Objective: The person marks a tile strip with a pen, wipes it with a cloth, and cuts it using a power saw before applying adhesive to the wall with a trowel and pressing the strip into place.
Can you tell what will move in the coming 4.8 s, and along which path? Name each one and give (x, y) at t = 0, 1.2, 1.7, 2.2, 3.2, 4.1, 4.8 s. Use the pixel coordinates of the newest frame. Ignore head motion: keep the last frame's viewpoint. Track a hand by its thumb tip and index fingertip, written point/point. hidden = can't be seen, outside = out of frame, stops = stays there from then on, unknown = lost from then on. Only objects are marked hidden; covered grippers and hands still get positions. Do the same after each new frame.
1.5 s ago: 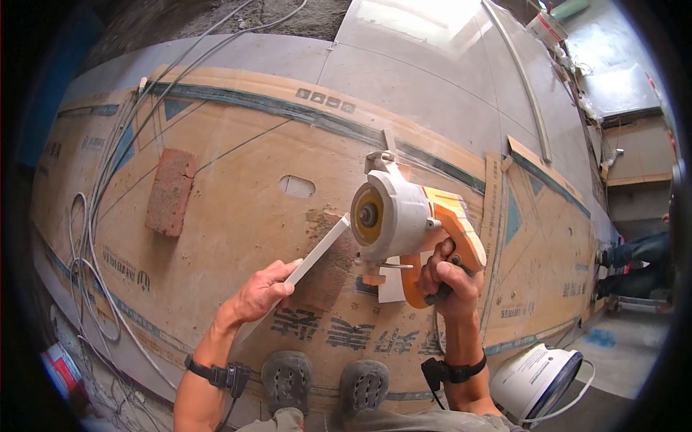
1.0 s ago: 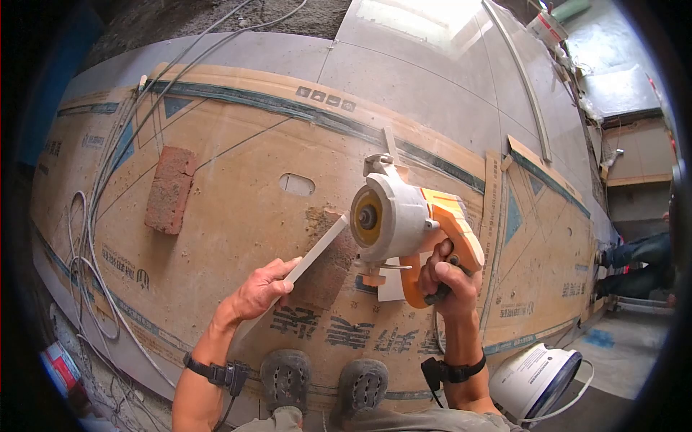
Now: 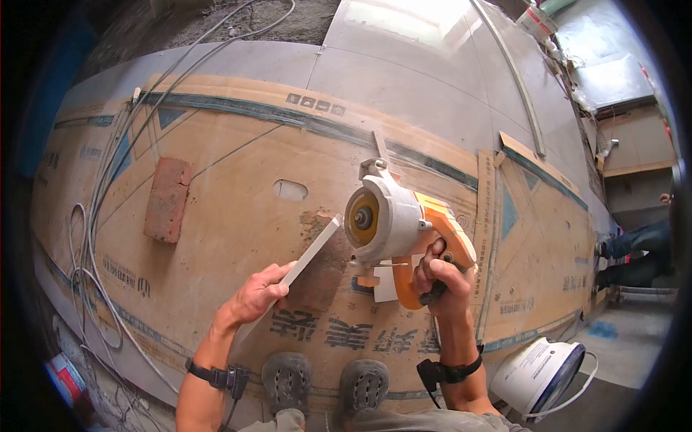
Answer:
orange and white power saw: (402, 228) hidden (464, 224) (464, 224) (464, 224) hidden hidden

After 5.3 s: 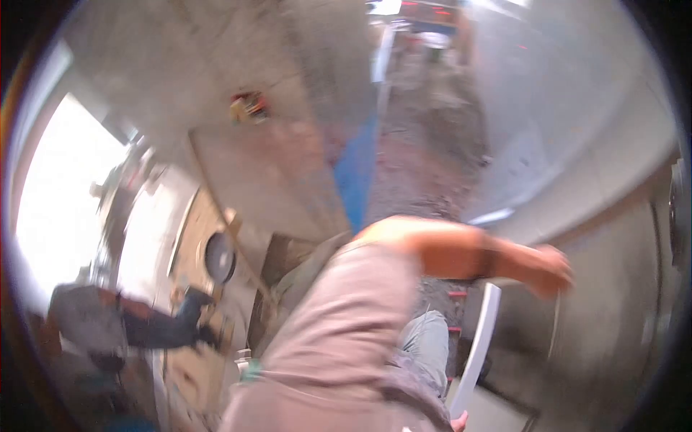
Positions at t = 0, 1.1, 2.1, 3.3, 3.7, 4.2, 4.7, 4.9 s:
long white tile strip: (477, 354) (489, 123) (485, 32) outside outside outside stops
left hand: (541, 285)/(547, 281) (417, 81)/(412, 80) (414, 18)/(410, 21) outside outside outside outside outside
right hand: (444, 407)/(463, 397) (499, 142)/(507, 145) (487, 29)/(492, 34) outside outside outside stops

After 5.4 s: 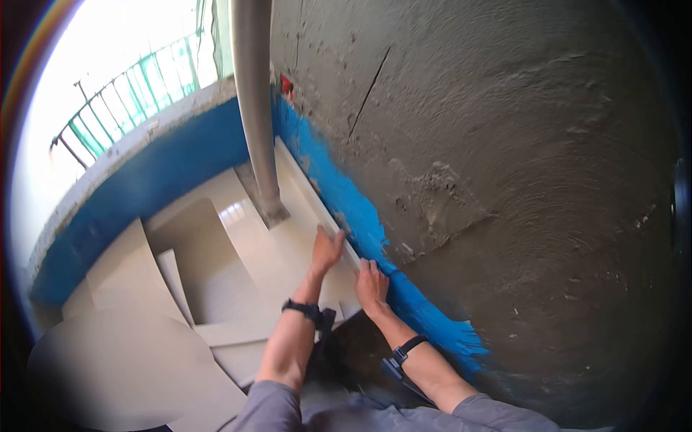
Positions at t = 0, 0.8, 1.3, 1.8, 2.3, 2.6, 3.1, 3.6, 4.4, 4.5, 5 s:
long white tile strip: (320, 211) (331, 224) (326, 228) (325, 229) (321, 220) (327, 222) (330, 222) (333, 222) (340, 222) stops
right hand: (358, 271)/(363, 266) (379, 294)/(377, 295) (379, 291)/(378, 296) (380, 293)/(378, 295) (379, 290)/(377, 296) (380, 292)/(378, 297) (372, 309)/(374, 304) (379, 315)/(377, 307) (376, 308)/(372, 303) stops

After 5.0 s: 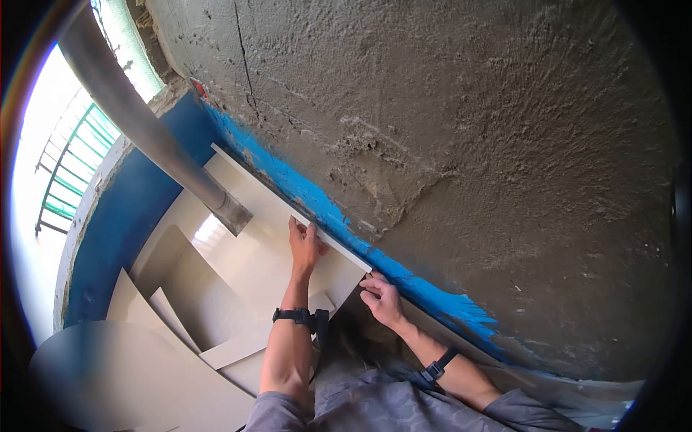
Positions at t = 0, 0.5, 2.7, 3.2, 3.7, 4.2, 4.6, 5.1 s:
long white tile strip: (290, 212) (285, 223) hidden hidden (283, 242) (283, 242) (265, 229) (283, 274)
flat metal trowel: hidden hidden hidden (452, 410) (477, 410) (413, 405) (371, 352) (393, 334)
left hand: (313, 225)/(298, 216) (302, 239)/(293, 233) unknown
right hand: (363, 293)/(361, 286) (368, 308)/(366, 299) unknown

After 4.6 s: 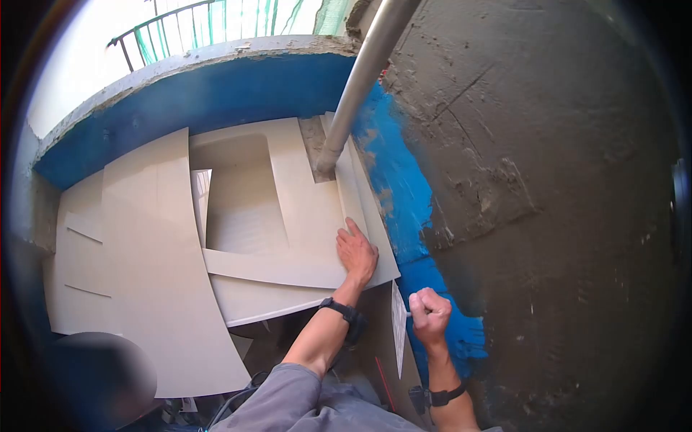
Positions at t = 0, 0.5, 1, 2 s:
long white tile strip: (348, 194) (347, 234) (303, 291) (244, 248)
flat metal trowel: (401, 326) (426, 320) (377, 294) (330, 220)
left hand: (372, 247)/(346, 221) (357, 293)/(332, 259) (297, 381)/(274, 342) (259, 340)/(229, 302)
right hand: (413, 297)/(421, 312) (429, 287)/(434, 301) (395, 257)/(408, 271) (343, 208)/(345, 215)

